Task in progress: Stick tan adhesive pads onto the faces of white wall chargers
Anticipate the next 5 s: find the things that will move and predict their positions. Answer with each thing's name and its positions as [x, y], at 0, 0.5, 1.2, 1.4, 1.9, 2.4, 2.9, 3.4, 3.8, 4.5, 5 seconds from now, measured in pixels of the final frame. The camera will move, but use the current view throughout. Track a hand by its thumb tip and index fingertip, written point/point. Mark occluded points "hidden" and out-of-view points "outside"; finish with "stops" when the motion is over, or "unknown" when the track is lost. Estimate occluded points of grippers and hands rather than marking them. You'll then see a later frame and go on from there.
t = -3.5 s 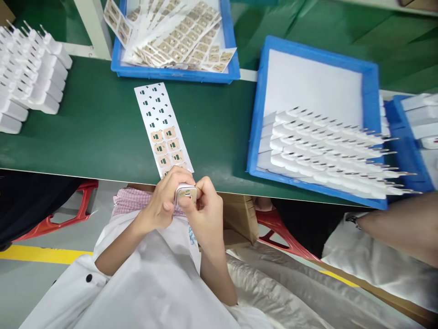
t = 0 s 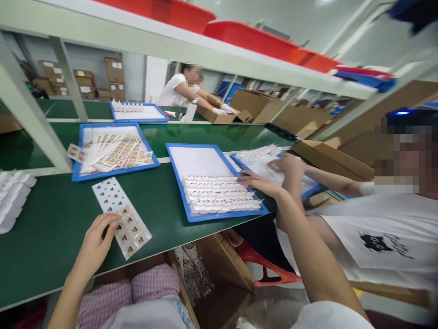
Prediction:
white wall charger: hidden hidden hidden hidden outside [28, 237] [148, 261] [127, 265] [125, 265] [127, 264] [127, 261]
tan adhesive pad: hidden hidden [126, 212] [125, 216] [150, 226] [160, 231] [171, 228] [143, 266] [134, 269] [133, 264] [133, 262]
white backing sheet of tan pads: [122, 217] [121, 219] [112, 222] [111, 226] [105, 224] stops
left hand: [117, 222]/[122, 219] [121, 225]/[125, 202] [121, 225]/[126, 205] [120, 225]/[126, 205] [9, 223]/outside [35, 234]/[27, 228] [160, 276]/[152, 248] [134, 274]/[132, 247] [131, 292]/[133, 251] [132, 282]/[136, 249] [130, 279]/[135, 247]

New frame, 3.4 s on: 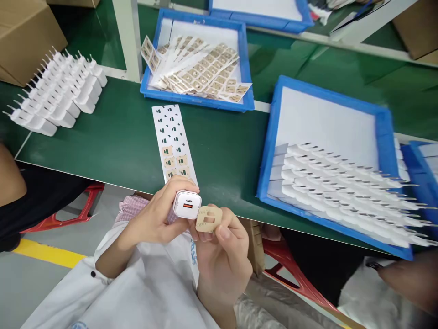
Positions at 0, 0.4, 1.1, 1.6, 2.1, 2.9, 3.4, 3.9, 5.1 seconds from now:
white wall charger: [187, 205] [189, 206] [190, 205] [191, 203] [192, 203] [193, 205] [199, 209] [192, 205] [304, 189]
tan adhesive pad: [209, 218] [197, 214] [196, 209] [196, 206] [195, 205] [194, 206] [201, 211] [193, 206] hidden
left hand: [190, 216]/[200, 192] [193, 237]/[202, 197] [196, 228]/[206, 197] [195, 225]/[203, 194] [199, 218]/[204, 191] [187, 214]/[204, 196] [187, 224]/[207, 198] [182, 213]/[200, 196] [199, 181]/[196, 167]
right hand: [218, 223]/[218, 244] [206, 218]/[207, 239] [203, 213]/[203, 230] [203, 208]/[204, 226] [202, 207]/[203, 223] [186, 208]/[201, 195] [187, 201]/[201, 199] [209, 195]/[198, 200] [329, 191]/[328, 178]

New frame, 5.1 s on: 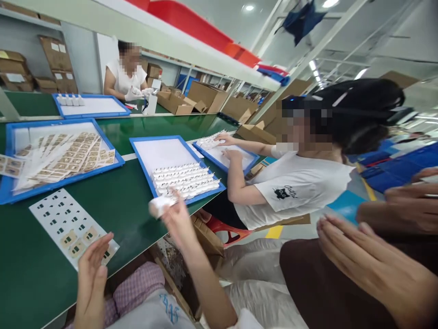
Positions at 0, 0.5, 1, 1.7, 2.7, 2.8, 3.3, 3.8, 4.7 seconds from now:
white wall charger: hidden hidden hidden hidden outside outside outside outside [102, 295]
tan adhesive pad: hidden hidden hidden hidden [72, 235] [74, 229] [82, 262] [77, 262] [131, 263]
white backing sheet of tan pads: [72, 228] [72, 228] [72, 228] [77, 235] [72, 241] [67, 243] [63, 242] stops

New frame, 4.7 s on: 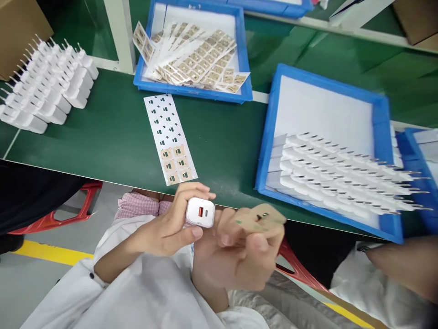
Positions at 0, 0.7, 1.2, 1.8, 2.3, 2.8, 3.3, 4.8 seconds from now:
white wall charger: [201, 212] [193, 213] [190, 215] [192, 217] [193, 217] [195, 216] [196, 214] [200, 202]
tan adhesive pad: [260, 218] [214, 216] [196, 220] [196, 221] [196, 221] [198, 218] [198, 217] [199, 204]
left hand: [206, 239]/[214, 199] [202, 242]/[206, 202] [195, 246]/[204, 204] [196, 245]/[205, 206] [198, 246]/[205, 206] [200, 242]/[207, 204] [202, 239]/[208, 203] [193, 211]/[210, 192]
right hand: [251, 223]/[242, 245] [223, 217]/[226, 237] [205, 227]/[205, 240] [205, 229]/[206, 242] [205, 229]/[207, 241] [204, 224]/[207, 237] [206, 222]/[209, 234] [187, 194]/[208, 209]

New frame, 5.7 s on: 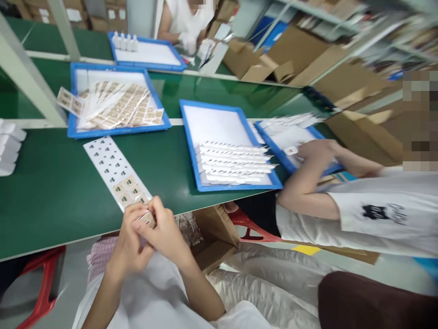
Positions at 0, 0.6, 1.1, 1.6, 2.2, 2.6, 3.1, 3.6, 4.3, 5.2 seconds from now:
white wall charger: [145, 220] [130, 218] [143, 227] [274, 188] [278, 177] hidden hidden hidden hidden hidden
tan adhesive pad: [146, 220] [127, 219] [142, 229] hidden hidden hidden hidden hidden hidden hidden
tan adhesive pad: hidden hidden hidden hidden hidden hidden hidden hidden [133, 182] [142, 190]
white backing sheet of tan pads: [118, 175] [118, 175] [118, 175] [118, 175] [118, 175] [121, 178] [118, 179] [118, 180] [109, 185] [108, 183]
left hand: [151, 234]/[149, 212] [131, 212]/[131, 212] [130, 215]/[142, 218] [140, 207]/[149, 200] [115, 200]/[121, 196] [117, 187]/[113, 171] [125, 191]/[124, 176] [126, 194]/[126, 176] [119, 193]/[114, 171] [6, 187]/[4, 182]
right hand: [131, 223]/[150, 217] [123, 244]/[144, 225] [157, 219]/[148, 218] [273, 189]/[273, 181] [278, 168]/[274, 173] [289, 165]/[287, 166] [126, 185]/[118, 183] [123, 179]/[124, 186] [137, 181]/[144, 186] [144, 192]/[149, 199]

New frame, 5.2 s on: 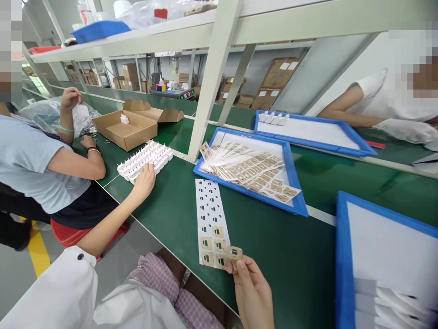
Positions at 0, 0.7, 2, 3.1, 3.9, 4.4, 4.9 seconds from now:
white wall charger: [149, 168] [162, 189] [218, 288] [210, 277] [217, 290] [221, 294] [224, 294]
tan adhesive pad: [234, 252] [238, 253] [259, 304] [245, 289] [252, 324] [233, 307] [231, 305]
left hand: [153, 176]/[153, 173] [165, 192]/[165, 181] outside/[227, 271] [239, 290]/[225, 264] outside/[230, 280] outside/[244, 297] [228, 324]/[244, 296]
right hand: [238, 256]/[234, 267] [246, 259]/[243, 270] [260, 307]/[253, 323] [244, 306]/[243, 321] [263, 324]/outside [243, 314]/outside [241, 313]/outside

